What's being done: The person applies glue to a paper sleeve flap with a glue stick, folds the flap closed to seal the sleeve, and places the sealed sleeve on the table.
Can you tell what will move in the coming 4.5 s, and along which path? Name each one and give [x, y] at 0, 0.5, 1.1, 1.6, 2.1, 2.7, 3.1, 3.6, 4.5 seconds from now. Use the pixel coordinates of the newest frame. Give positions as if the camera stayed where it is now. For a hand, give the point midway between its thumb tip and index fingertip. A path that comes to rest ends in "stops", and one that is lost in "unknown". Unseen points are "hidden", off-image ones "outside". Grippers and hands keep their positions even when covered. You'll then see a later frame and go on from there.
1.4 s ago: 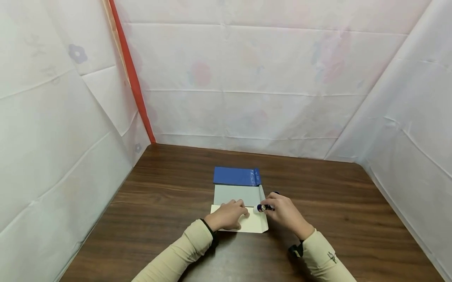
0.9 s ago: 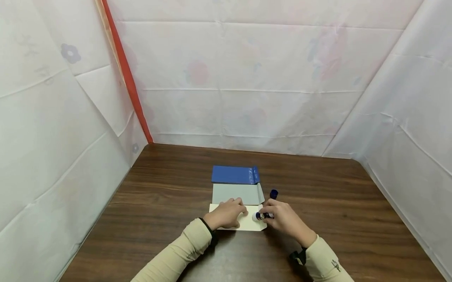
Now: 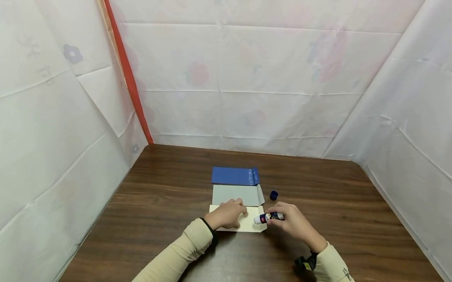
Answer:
glue stick: [268, 218] [268, 213] [272, 209] [276, 206] [279, 205] [283, 205] [285, 204] stops
left hand: [237, 223] [237, 221] [238, 220] [237, 220] [245, 217] [251, 217] [252, 219] stops
right hand: [260, 219] [260, 215] [264, 210] [269, 207] [271, 206] [275, 206] [277, 206] stops

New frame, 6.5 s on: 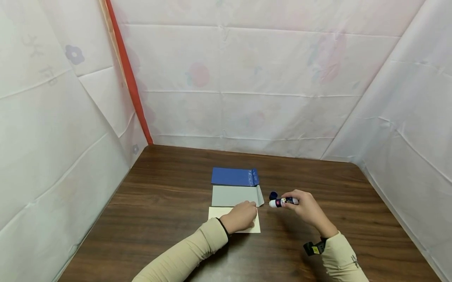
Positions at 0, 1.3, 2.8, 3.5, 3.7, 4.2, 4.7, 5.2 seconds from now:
left hand: [245, 224] [249, 226] [249, 211] [248, 226] [246, 224] [248, 227] [248, 215] [248, 224]

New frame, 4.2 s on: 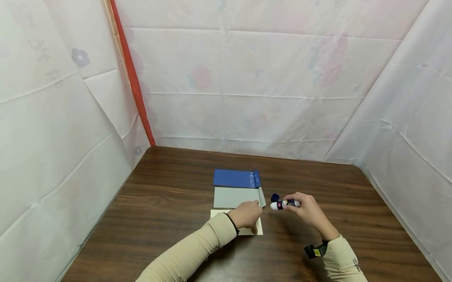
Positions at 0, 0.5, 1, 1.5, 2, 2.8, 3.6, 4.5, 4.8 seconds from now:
left hand: [250, 229] [249, 216] [250, 225] [254, 227] [254, 229] [251, 221] [249, 217] [243, 202] [241, 202]

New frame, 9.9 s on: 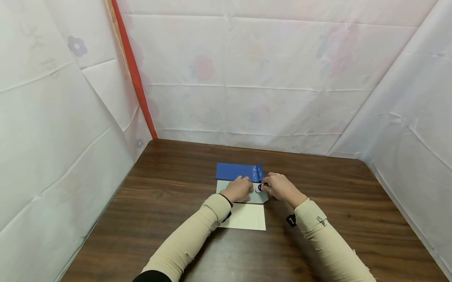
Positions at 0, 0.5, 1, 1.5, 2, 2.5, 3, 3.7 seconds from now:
glue stick: [263, 187] [263, 194] [267, 197] [264, 184] [264, 193] [269, 196] [271, 194] [274, 190]
right hand: [256, 187] [257, 195] [259, 198] [256, 185] [257, 194] [260, 197] [262, 194] [265, 191]

